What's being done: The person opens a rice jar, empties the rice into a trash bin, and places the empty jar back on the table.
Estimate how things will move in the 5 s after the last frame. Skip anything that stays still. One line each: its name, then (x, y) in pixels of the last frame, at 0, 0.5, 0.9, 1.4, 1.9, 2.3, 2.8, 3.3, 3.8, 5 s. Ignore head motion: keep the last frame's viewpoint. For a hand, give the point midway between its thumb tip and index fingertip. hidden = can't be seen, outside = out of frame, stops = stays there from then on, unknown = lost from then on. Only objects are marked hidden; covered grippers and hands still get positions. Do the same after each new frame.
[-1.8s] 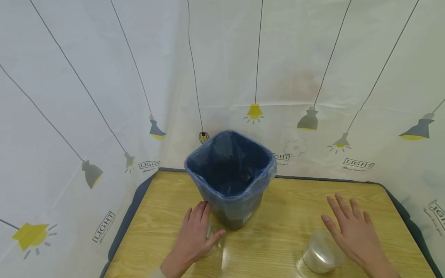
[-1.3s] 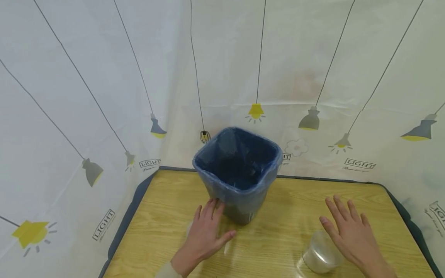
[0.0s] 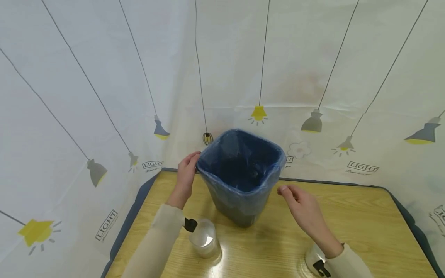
blue trash bin with plastic liner: (241, 177) (243, 177) (252, 176) stops
clear plastic rice jar: (319, 260) (319, 260) (319, 260) (319, 260) (319, 260) (319, 260) (324, 259) (324, 258) (307, 251) (283, 244)
clear screw-on jar lid: (329, 252) (329, 252) (329, 252) (329, 252) (329, 252) (329, 252) (327, 252) (328, 250) (318, 240) (295, 230)
left hand: (201, 153) (206, 158) (216, 164) (212, 169) (223, 198) (234, 212) (244, 220) (249, 223) (258, 229) (280, 236)
right hand: (278, 185) (270, 178) (285, 172) (301, 180) (311, 208) (310, 223) (309, 232) (309, 232) (304, 222) (281, 215)

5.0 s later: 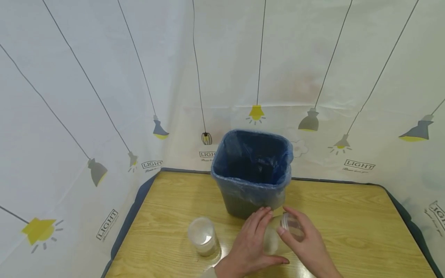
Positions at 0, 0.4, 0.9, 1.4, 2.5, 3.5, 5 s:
clear screw-on jar lid: (292, 226) (289, 226) (285, 225) (282, 225) (282, 226) (284, 230) (285, 220)
left hand: (277, 233) (276, 230) (274, 229) (272, 226) (275, 225) (277, 228) (276, 219)
right hand: (279, 212) (275, 212) (275, 210) (273, 207) (272, 212) (276, 220) (278, 206)

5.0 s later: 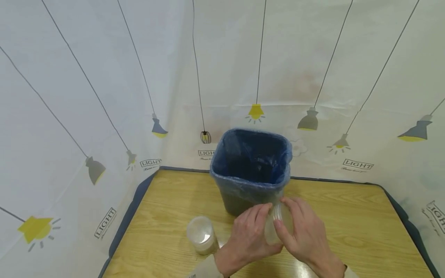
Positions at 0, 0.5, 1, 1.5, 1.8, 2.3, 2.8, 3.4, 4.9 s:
clear screw-on jar lid: (284, 219) (284, 221) (283, 225) (285, 227) (293, 221) (290, 219) (289, 222) (287, 222) (287, 218)
right hand: (277, 205) (277, 208) (276, 214) (277, 214) (285, 209) (282, 206) (280, 210) stops

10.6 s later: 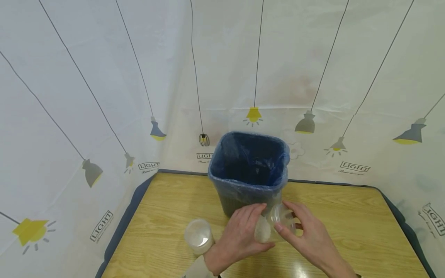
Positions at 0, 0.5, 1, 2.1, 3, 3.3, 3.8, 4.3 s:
right hand: (277, 208) (275, 211) (275, 215) (274, 208) (274, 213) stops

